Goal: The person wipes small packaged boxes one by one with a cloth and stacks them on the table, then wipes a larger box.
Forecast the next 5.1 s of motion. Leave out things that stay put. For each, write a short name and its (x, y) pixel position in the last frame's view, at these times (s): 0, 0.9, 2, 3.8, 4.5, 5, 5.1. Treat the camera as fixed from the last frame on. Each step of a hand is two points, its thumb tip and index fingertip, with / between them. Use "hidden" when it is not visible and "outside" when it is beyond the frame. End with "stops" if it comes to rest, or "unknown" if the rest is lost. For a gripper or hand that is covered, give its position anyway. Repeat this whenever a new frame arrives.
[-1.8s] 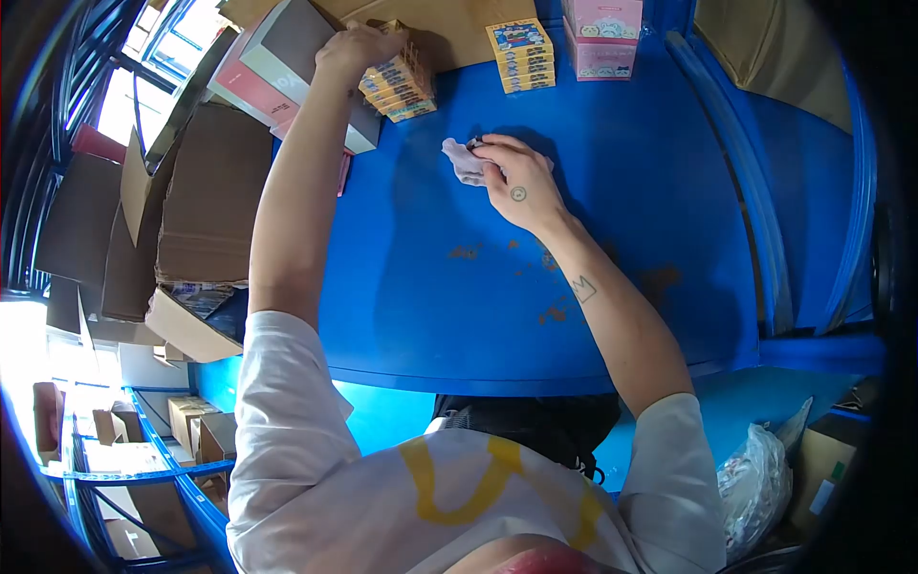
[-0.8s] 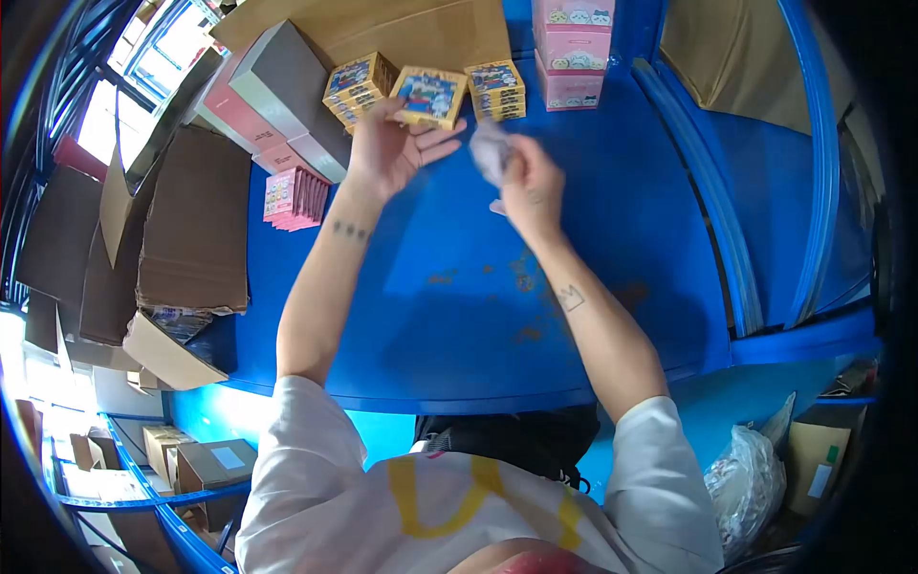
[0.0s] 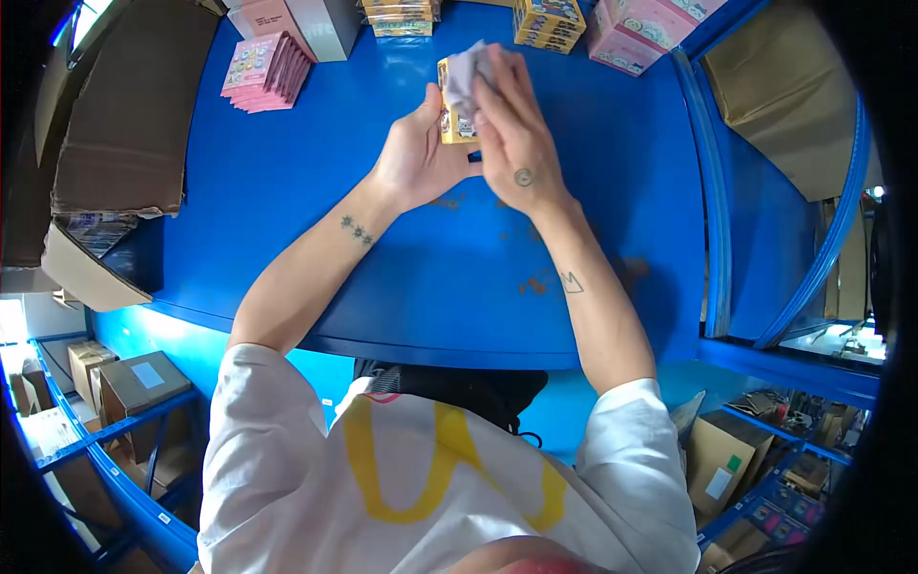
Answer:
pale lilac cloth: (468, 76) (554, 92) (484, 102) hidden (497, 114) (490, 113) (486, 107)
small yellow cartoon box: (458, 109) (440, 109) (423, 110) outside outside stops
left hand: (433, 83)/(488, 83) (422, 88)/(471, 90) (401, 91)/(457, 86) outside outside outside/(501, 21) outside/(508, 27)
right hand: (482, 118)/(463, 82) (565, 98)/(577, 52) (446, 159)/(416, 132) unknown

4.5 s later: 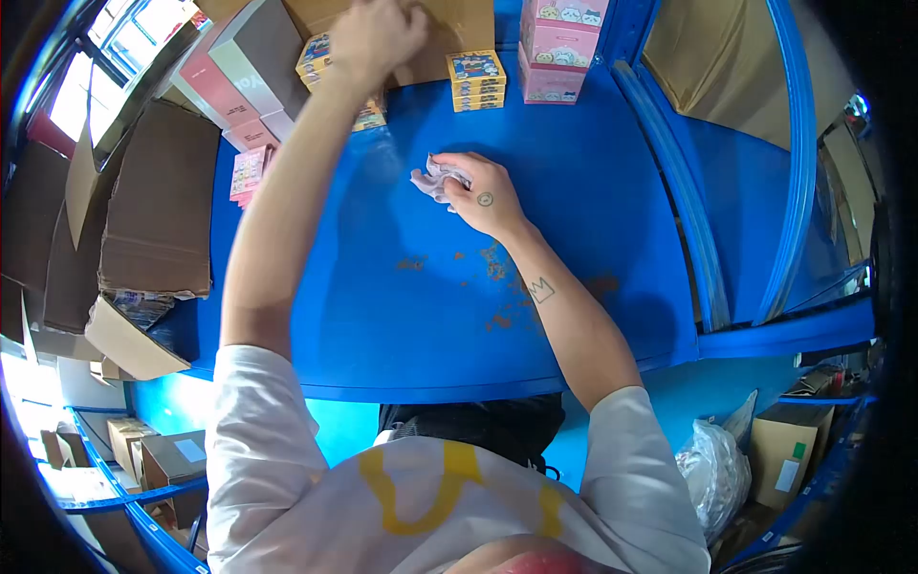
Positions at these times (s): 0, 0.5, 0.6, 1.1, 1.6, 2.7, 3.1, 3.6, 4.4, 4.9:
pale lilac cloth: (439, 181) (435, 181) (430, 178) (433, 173) (473, 149) (418, 170) (406, 176) (447, 159) (417, 194) (424, 188)
small yellow cartoon box: (475, 65) (474, 66) (475, 68) (457, 67) (408, 180) (387, 178) (370, 183) (394, 181) (373, 171) outside
left hand: (423, 15)/(386, 24) (447, 63)/(437, 96) (459, 65)/(443, 100) (440, 65)/(437, 83) (384, 163)/(424, 151) (376, 173)/(408, 167) (351, 168)/(386, 155) (367, 168)/(392, 158) (345, 171)/(376, 149) (325, 9)/(332, 27)
right hand: (450, 186)/(437, 161) (442, 185)/(435, 163) (430, 184)/(429, 171) (452, 184)/(439, 162) (484, 147)/(481, 118) (399, 220)/(376, 199) (416, 220)/(386, 210) (463, 170)/(454, 135) (433, 210)/(409, 205) (439, 207)/(419, 192)

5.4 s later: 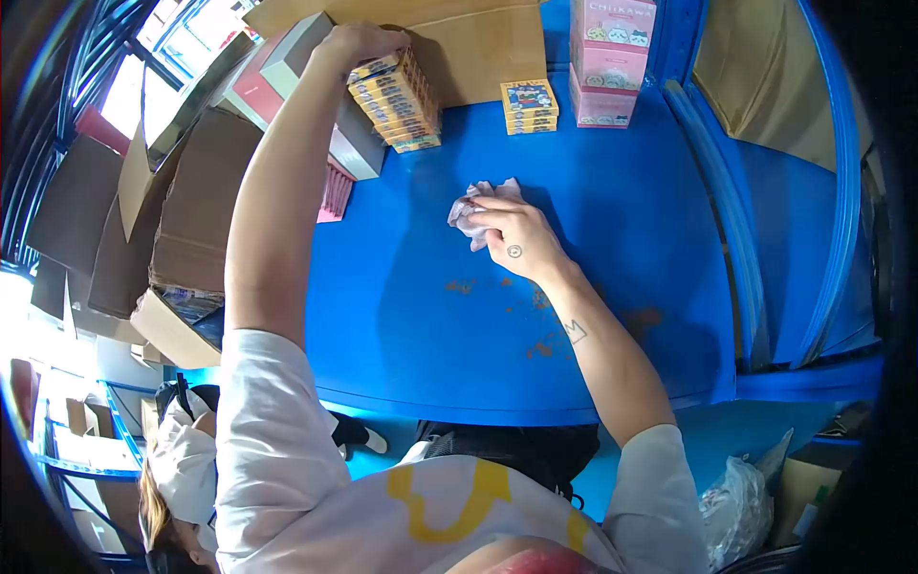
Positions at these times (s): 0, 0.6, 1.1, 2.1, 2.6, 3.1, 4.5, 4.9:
pale lilac cloth: (476, 210) (476, 211) (478, 210) (449, 210) (448, 258) (503, 177) (446, 215) (465, 218)
small yellow cartoon box: (529, 96) (529, 96) (527, 99) (464, 242) (429, 205) (461, 212) hidden (361, 28)
left hand: (408, 42)/(381, 45) (406, 42)/(381, 38) (525, 99)/(496, 115) (428, 198)/(467, 186) (391, 185)/(438, 172) (409, 184)/(455, 188) (426, 192)/(444, 175) (383, 40)/(360, 55)
right hand: (487, 230)/(472, 216) (485, 231)/(470, 217) (486, 233)/(470, 221) (467, 226)/(454, 189) (453, 260)/(448, 253) (513, 177)/(517, 150) (468, 234)/(452, 194) (482, 232)/(479, 221)

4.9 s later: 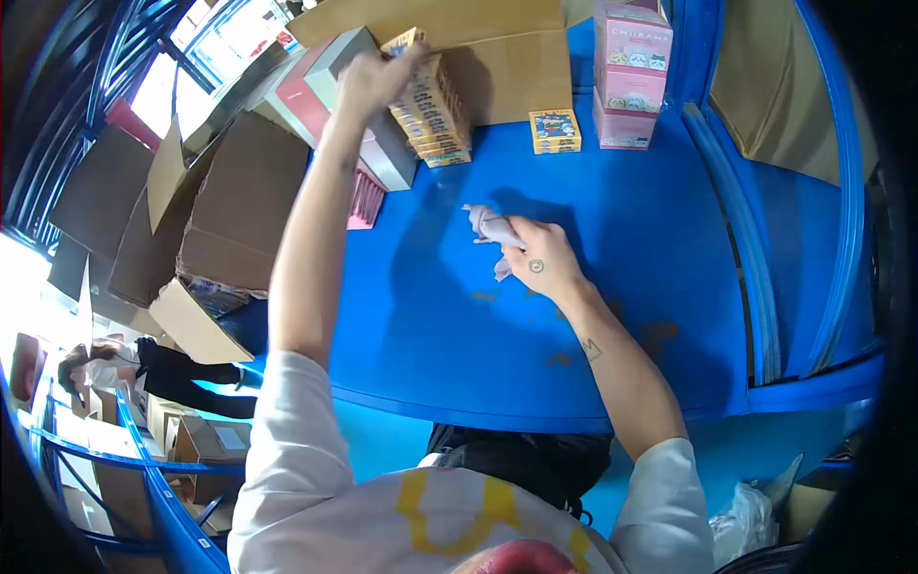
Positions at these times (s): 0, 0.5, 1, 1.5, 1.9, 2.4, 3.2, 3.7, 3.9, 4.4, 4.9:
pale lilac cloth: (493, 230) (493, 230) (489, 234) (507, 218) (549, 195) (491, 190) (467, 213) (526, 197) (533, 183) (443, 249) (498, 208)
small yellow cartoon box: (403, 44) (416, 65) (404, 70) (404, 70) (404, 70) (404, 70) hidden hidden hidden hidden hidden
small yellow cartoon box: (554, 125) (554, 125) (554, 125) (552, 128) (551, 129) (500, 250) (482, 255) (469, 228) (480, 237) (469, 211) (411, 54)
left hand: (423, 57)/(399, 70) (441, 58)/(411, 53) (503, 40)/(464, 48) (536, 132)/(523, 149) (540, 130)/(538, 144) (470, 218)/(509, 214) (445, 220)/(475, 205) (439, 212)/(469, 207) (450, 214)/(479, 213) (426, 210)/(457, 186) (415, 72)/(410, 81)
right hand: (509, 244)/(506, 234) (505, 246)/(504, 237) (505, 250)/(502, 237) (518, 235)/(514, 214) (552, 205)/(564, 180) (517, 216)/(522, 182) (467, 257)/(456, 234) (534, 199)/(542, 166) (536, 199)/(539, 163) (467, 267)/(442, 251) (513, 228)/(502, 205)

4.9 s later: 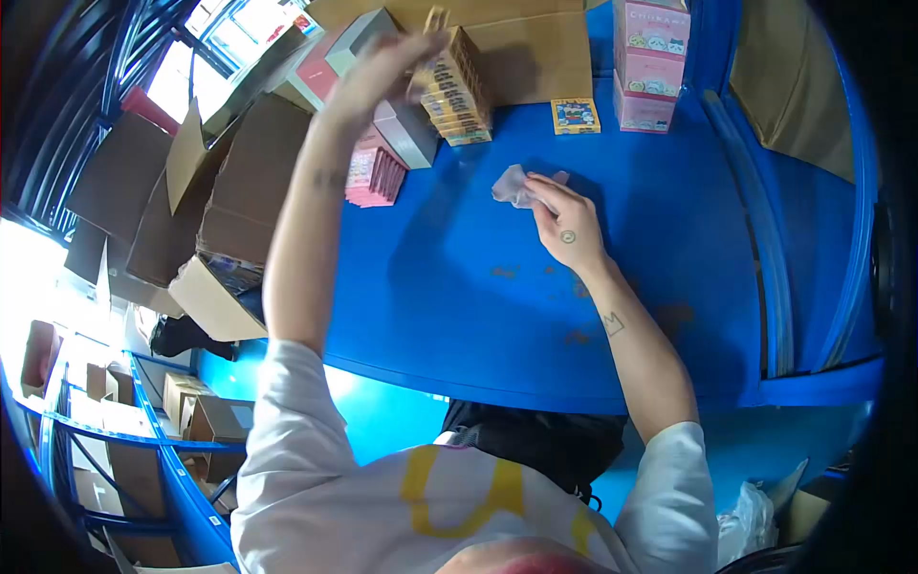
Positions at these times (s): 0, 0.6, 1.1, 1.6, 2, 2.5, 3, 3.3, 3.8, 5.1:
pale lilac cloth: (518, 185) (511, 201) (511, 203) (506, 216) (551, 184) (543, 200) (535, 217) stops
small yellow cartoon box: (575, 115) (575, 115) (575, 115) (575, 115) (581, 114) (582, 100) (430, 212) (457, 236) (468, 232) (473, 230)
left hand: (436, 50)/(431, 59) (454, 31)/(427, 27) (455, 19)/(434, 14) (519, 35)/(485, 23) (593, 120)/(566, 111) (592, 113)/(558, 94) (404, 219)/(441, 199) (419, 233)/(469, 224) (442, 240)/(468, 215) (444, 238)/(476, 216)
right hand: (533, 205)/(522, 183) (526, 217)/(513, 194) (526, 218)/(513, 196) (522, 228)/(509, 209) (511, 229)/(521, 224) (516, 225)/(528, 226) (504, 213)/(498, 200) (702, 406)/(763, 355) unknown

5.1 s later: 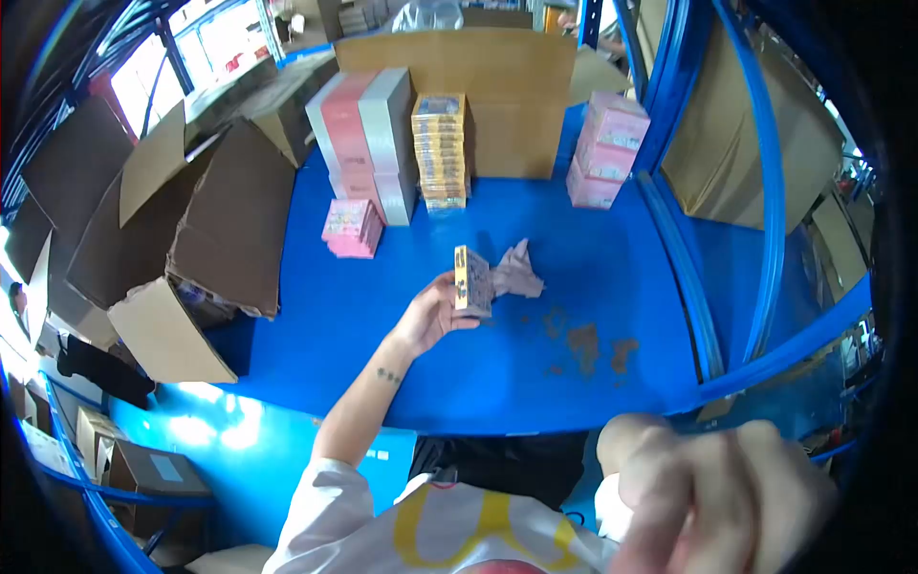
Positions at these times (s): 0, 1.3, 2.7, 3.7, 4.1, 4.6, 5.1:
pale lilac cloth: (515, 274) (515, 274) (489, 279) (444, 274) (458, 266) (460, 261) (532, 232)
small yellow cartoon box: (472, 283) (472, 285) (412, 265) (444, 257) (458, 253) (451, 292) (448, 277)
left hand: (451, 288)/(467, 271) (446, 291)/(466, 275) (403, 265)/(416, 260) (426, 279)/(450, 265) (445, 260)/(471, 248) (442, 267)/(473, 256) (435, 261)/(453, 258)

